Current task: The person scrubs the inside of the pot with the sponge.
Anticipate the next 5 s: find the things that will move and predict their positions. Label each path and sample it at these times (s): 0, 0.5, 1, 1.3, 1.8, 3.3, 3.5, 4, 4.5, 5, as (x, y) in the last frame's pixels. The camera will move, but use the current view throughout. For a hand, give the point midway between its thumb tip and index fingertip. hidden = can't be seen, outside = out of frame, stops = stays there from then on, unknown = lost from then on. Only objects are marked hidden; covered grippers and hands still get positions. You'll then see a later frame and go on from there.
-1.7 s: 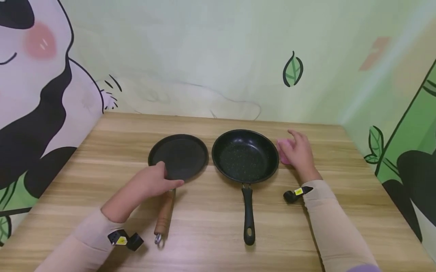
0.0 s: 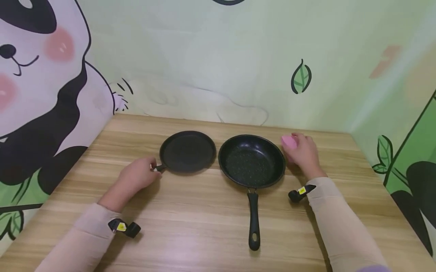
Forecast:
pink sponge: (290, 142) (220, 123) (170, 150) (165, 153) (168, 142) (193, 137) (196, 138) (196, 146) (194, 167) (162, 157)
left hand: (161, 168) (159, 166) (158, 167) (157, 167) (156, 169) (155, 168) (154, 168) (149, 168) stops
right hand: (280, 137) (217, 125) (171, 150) (166, 155) (168, 143) (192, 136) (197, 137) (198, 146) (192, 162) (164, 156)

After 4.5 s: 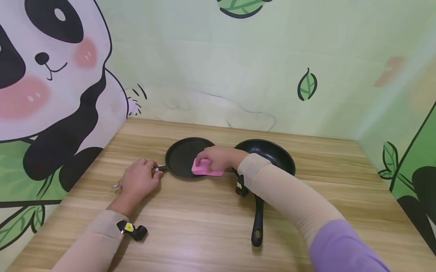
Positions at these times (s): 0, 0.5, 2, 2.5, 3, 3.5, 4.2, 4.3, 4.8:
pink sponge: (204, 168) (173, 158) (208, 156) (207, 156) (190, 156) (179, 151) (178, 166) (180, 167) (175, 161)
right hand: (201, 163) (175, 157) (208, 156) (207, 156) (191, 156) (179, 152) (180, 167) (182, 169) (175, 160)

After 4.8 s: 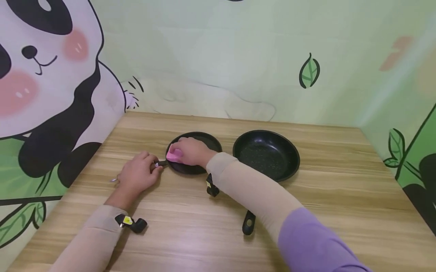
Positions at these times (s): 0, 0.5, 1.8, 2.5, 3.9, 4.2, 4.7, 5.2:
pink sponge: (174, 156) (178, 162) (173, 149) (185, 143) (192, 155) (189, 158) (179, 163) (171, 159)
right hand: (175, 154) (180, 163) (176, 149) (187, 143) (192, 156) (189, 160) (181, 163) (173, 158)

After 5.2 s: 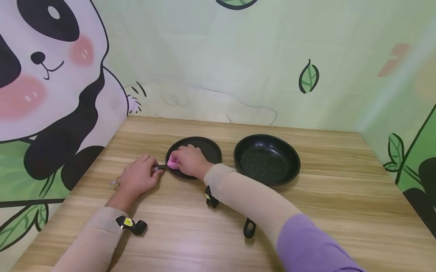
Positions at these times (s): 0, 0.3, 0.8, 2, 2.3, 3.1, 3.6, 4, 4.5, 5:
pink sponge: (173, 162) (172, 158) (173, 153) (193, 153) (192, 158) (176, 160) (179, 159) (182, 157) (187, 158) (183, 161)
left hand: (162, 166) (161, 167) (160, 167) (161, 167) (161, 167) (160, 166) (157, 167) (160, 171) (171, 178) (179, 180)
right hand: (175, 161) (175, 156) (176, 152) (194, 154) (193, 159) (177, 160) (179, 160) (183, 158) (187, 158) (183, 161)

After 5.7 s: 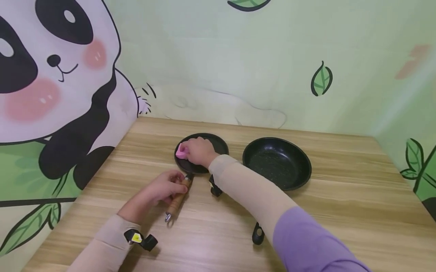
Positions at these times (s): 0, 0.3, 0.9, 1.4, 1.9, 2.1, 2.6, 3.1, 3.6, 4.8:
pink sponge: (182, 152) (183, 147) (194, 141) (191, 143) (186, 157) (188, 159) (202, 156) (208, 148) (201, 158) (196, 142)
left hand: (187, 181) (187, 181) (187, 181) (194, 181) stops
right hand: (184, 151) (185, 147) (193, 142) (191, 144) (187, 158) (189, 160) (202, 157) (207, 149) (201, 159) (197, 143)

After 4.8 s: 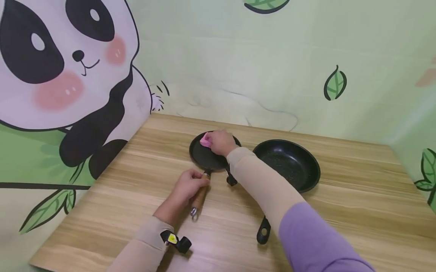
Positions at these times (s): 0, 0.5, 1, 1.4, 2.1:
pink sponge: (206, 141) (203, 157) (217, 149) (237, 125) (299, 126)
left hand: (205, 177) (205, 177) (206, 177) (207, 176) (232, 169)
right hand: (206, 142) (204, 158) (217, 148) (234, 127) (290, 128)

